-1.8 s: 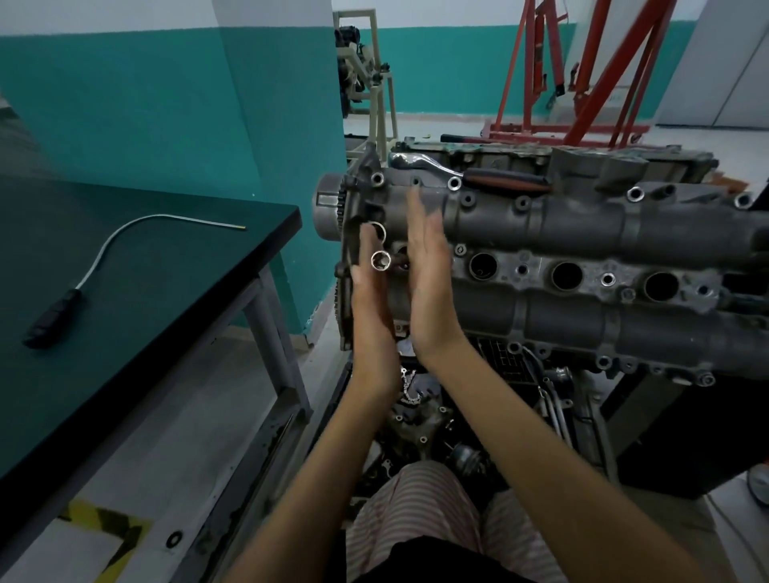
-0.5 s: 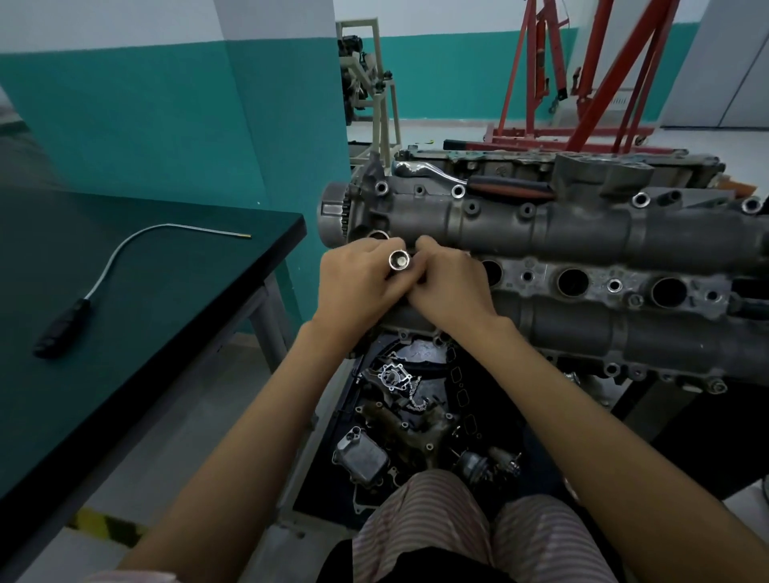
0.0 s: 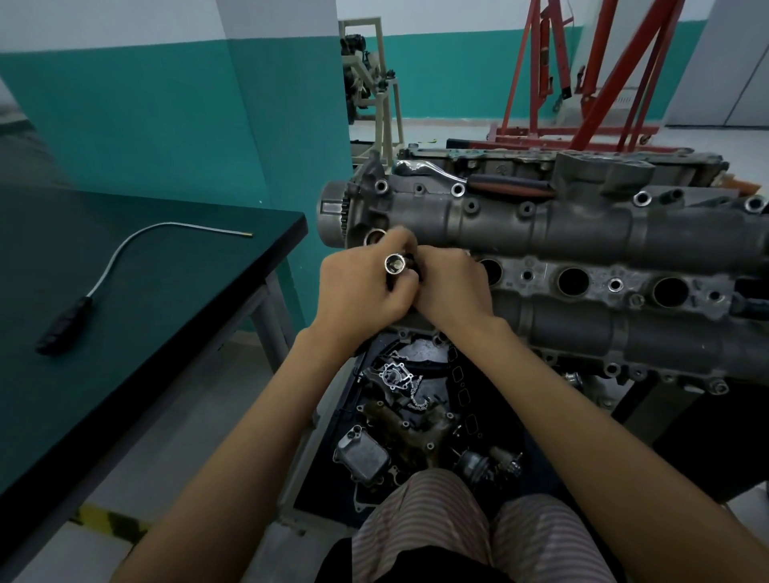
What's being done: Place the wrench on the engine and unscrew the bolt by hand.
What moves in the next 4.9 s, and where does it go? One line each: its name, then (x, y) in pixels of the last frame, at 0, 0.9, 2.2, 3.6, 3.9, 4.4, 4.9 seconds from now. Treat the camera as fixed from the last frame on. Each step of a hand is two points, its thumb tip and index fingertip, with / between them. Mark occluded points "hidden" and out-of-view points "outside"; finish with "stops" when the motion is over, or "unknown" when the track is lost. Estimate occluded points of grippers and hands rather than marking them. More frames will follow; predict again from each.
left hand: (404, 266)/(406, 255) (405, 267)/(411, 257) (407, 275)/(386, 267) (428, 256)/(382, 271) (420, 249)/(380, 276) stops
right hand: (404, 269)/(414, 280) (402, 272)/(423, 257) (400, 272)/(416, 278) (398, 268)/(420, 277) (401, 267)/(423, 268) (391, 271)/(413, 280) (400, 270)/(422, 277)

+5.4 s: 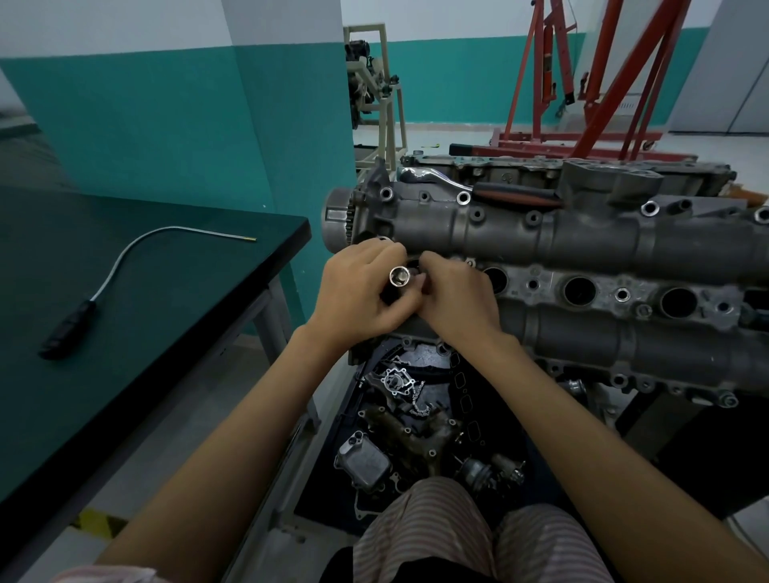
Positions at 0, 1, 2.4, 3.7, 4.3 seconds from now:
left hand: (418, 262)/(385, 281) (418, 258)/(383, 289) (424, 271)/(390, 273) (421, 270)/(393, 265) (419, 263)/(388, 286)

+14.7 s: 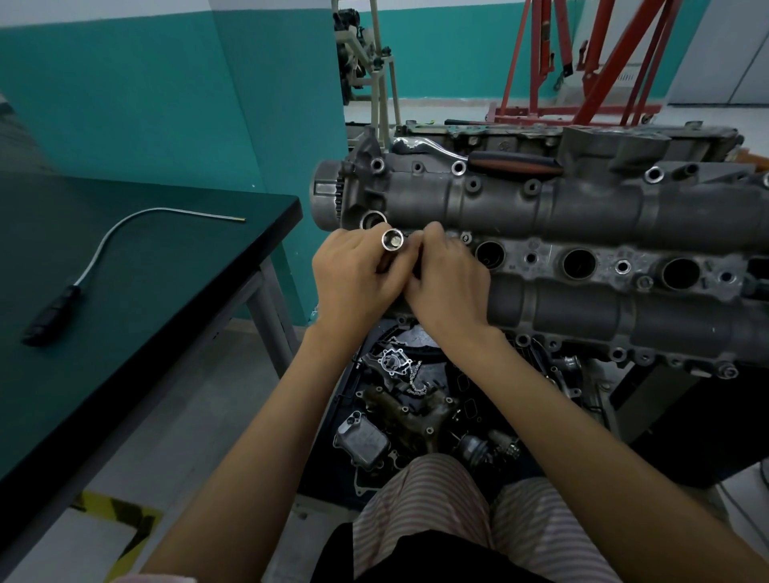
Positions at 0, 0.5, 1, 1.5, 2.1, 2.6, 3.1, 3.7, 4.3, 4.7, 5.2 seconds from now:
left hand: (404, 227)/(383, 262) (403, 226)/(384, 261) (397, 230)/(383, 260) (399, 234)/(386, 259) (403, 232)/(383, 271) (396, 239)/(382, 253) (405, 229)/(382, 248) (417, 231)/(382, 246) (405, 239)/(378, 256) stops

